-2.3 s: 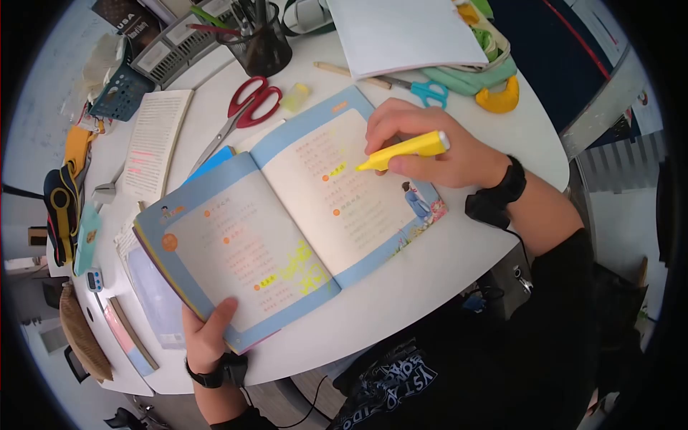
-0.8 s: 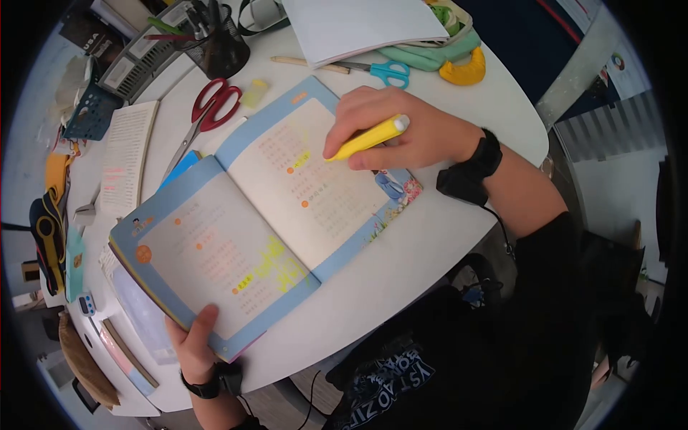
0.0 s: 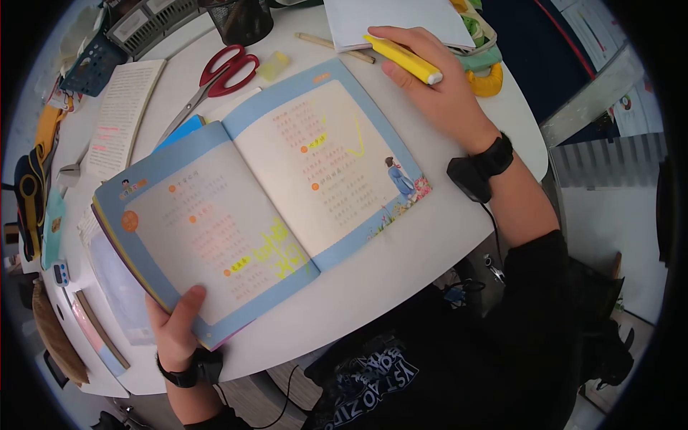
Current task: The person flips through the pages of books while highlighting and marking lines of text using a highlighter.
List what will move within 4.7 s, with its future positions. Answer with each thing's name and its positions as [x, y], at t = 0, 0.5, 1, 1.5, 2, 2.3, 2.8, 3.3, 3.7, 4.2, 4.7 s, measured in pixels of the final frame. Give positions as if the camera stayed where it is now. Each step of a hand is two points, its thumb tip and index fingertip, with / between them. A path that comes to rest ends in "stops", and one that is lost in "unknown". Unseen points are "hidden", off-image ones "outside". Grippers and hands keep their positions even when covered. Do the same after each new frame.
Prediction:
yellow highlighter: [404, 59] [397, 80] [391, 79] [375, 85] [375, 84] [375, 86] [406, 55] [411, 55] [420, 49] [409, 54] [421, 48]
left hand: [194, 290]/[180, 258] [197, 293]/[187, 258] [194, 291]/[181, 258] [198, 292]/[186, 252] [200, 291]/[187, 251] [199, 291]/[184, 254] [198, 289]/[185, 253] [190, 278]/[155, 236] [173, 269]/[125, 225] [184, 273]/[176, 233] [176, 271]/[173, 237]
right hand: [386, 73]/[374, 47] [381, 95]/[367, 58] [378, 101]/[357, 73] [371, 114]/[363, 94] [370, 110]/[359, 93] [371, 112]/[358, 93] [379, 100]/[380, 59] [381, 92]/[382, 55] [384, 83]/[390, 47] [380, 89]/[379, 55] [393, 77]/[389, 45]

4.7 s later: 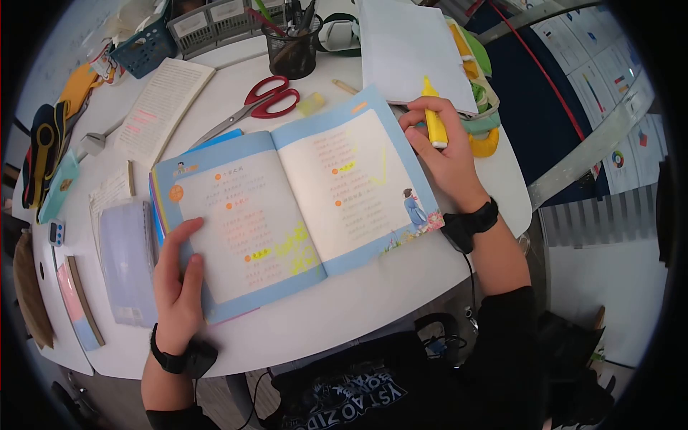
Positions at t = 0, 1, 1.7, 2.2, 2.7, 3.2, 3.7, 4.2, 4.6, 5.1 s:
yellow highlighter: [434, 114] [355, 264] [405, 140] [404, 144] [394, 149] [387, 140] [390, 158] [389, 140] [379, 162] [361, 187]
left hand: [194, 259]/[199, 228] [211, 256]/[190, 219] [209, 262]/[191, 217] stops
right hand: [409, 134]/[411, 108] [349, 293]/[331, 286] [402, 139]/[381, 125] [393, 150]/[384, 129] [386, 159]/[382, 134] [395, 148]/[381, 122] [389, 167]/[387, 141] [389, 151]/[390, 131] [384, 173]/[378, 149] [376, 205]/[352, 183]

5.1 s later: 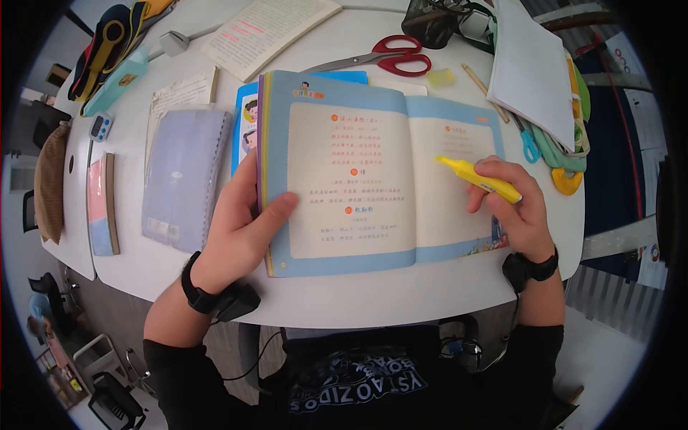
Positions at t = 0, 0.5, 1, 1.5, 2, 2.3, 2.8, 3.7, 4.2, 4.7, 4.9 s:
yellow highlighter: [482, 178] [485, 189] [491, 185] [521, 170] [486, 216] [485, 198] [485, 208] [490, 190] [492, 203] [481, 200] [482, 195]
open poetry book with light blue page borders: [411, 175] [412, 177] [413, 178] [413, 179] [416, 178] [416, 178] [421, 185] [421, 186] [432, 191] stops
left hand: [292, 197]/[283, 139] [294, 196]/[285, 141] [294, 196]/[284, 140] [290, 192]/[280, 142] [294, 192]/[283, 140] [296, 193]/[284, 141] [300, 218]/[286, 157] [300, 220]/[296, 163] [327, 253]/[336, 200] [329, 272]/[347, 218] [324, 267]/[344, 222]
right hand: [488, 201]/[476, 171] [488, 199]/[480, 180] [493, 191]/[489, 172] [517, 161]/[521, 155] [479, 218]/[475, 198] [475, 207]/[474, 185] [474, 216]/[472, 194] [476, 207]/[473, 174] [469, 228]/[465, 185] [464, 225]/[452, 191] [469, 212]/[458, 178]

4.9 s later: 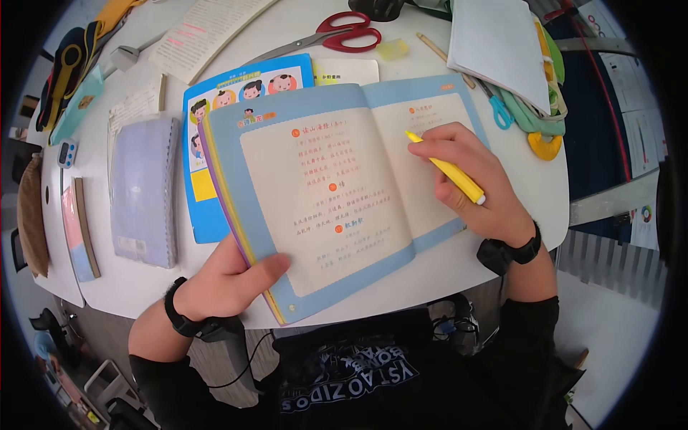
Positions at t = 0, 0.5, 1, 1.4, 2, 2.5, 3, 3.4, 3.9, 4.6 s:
yellow highlighter: [447, 168] [464, 161] [460, 171] [460, 184] [472, 162] [468, 167] [469, 171] [473, 166] [489, 121] [477, 148]
left hand: [282, 265]/[300, 215] [281, 267]/[301, 222] [281, 269]/[302, 227] [283, 270]/[300, 228] [283, 273]/[298, 228] [283, 271]/[299, 229] [282, 271]/[298, 228] [279, 272]/[293, 230] [276, 272]/[290, 232] [274, 274]/[289, 235]
right hand: [434, 188]/[416, 152] [448, 159]/[442, 145] [438, 172]/[441, 156] [441, 179]/[442, 168] [451, 159]/[452, 151] [448, 165]/[451, 156] [450, 171]/[450, 161] [453, 165]/[454, 156] [470, 124]/[472, 102] [456, 147]/[451, 137]

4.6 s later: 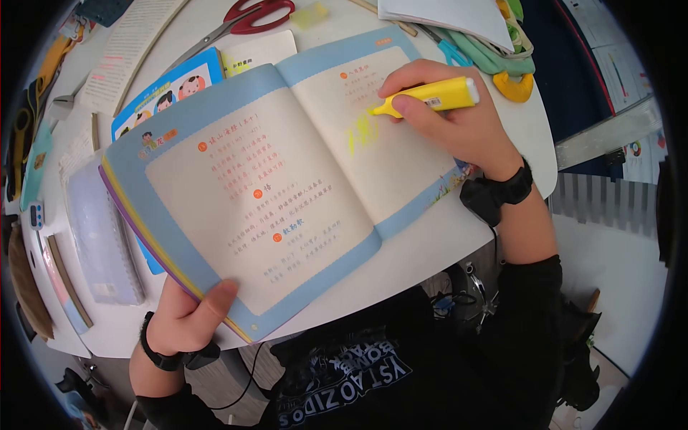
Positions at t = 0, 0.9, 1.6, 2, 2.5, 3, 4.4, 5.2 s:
yellow highlighter: [427, 99] [434, 95] [451, 84] [451, 82] [451, 79] [455, 77] [467, 77] [462, 70]
right hand: [399, 103]/[392, 93] [403, 103]/[403, 96] [416, 89]/[416, 90] [416, 88]/[415, 87] [415, 83]/[417, 83] [421, 86]/[420, 89] [434, 80]/[431, 78] [435, 70]/[431, 73]

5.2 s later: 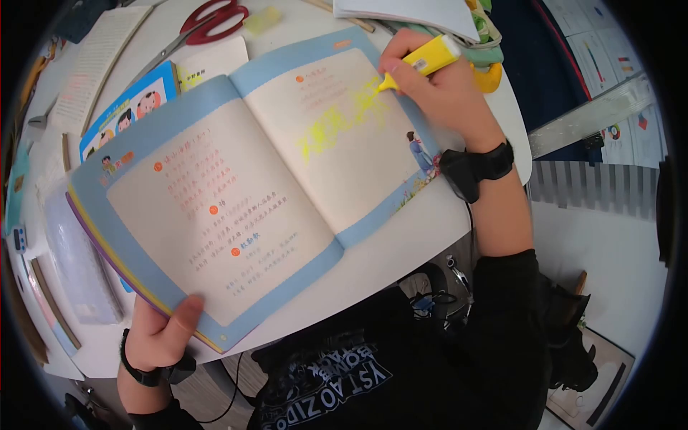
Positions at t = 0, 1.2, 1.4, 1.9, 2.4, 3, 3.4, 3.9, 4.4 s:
yellow highlighter: [420, 62] [425, 55] [429, 54] [431, 58] [430, 59] [414, 48] [372, 157] [370, 160] [374, 176]
open poetry book with light blue page borders: [286, 161] [285, 162] [285, 162] [285, 162] [284, 162] [271, 147] [266, 146] [261, 151] [267, 147]
right hand: [391, 64]/[388, 68] [396, 56]/[393, 58] [397, 56]/[396, 60] [400, 60]/[402, 66] [399, 62]/[402, 67] [398, 55]/[390, 20] [357, 173]/[335, 152] [358, 168]/[337, 151] [373, 183]/[338, 178]

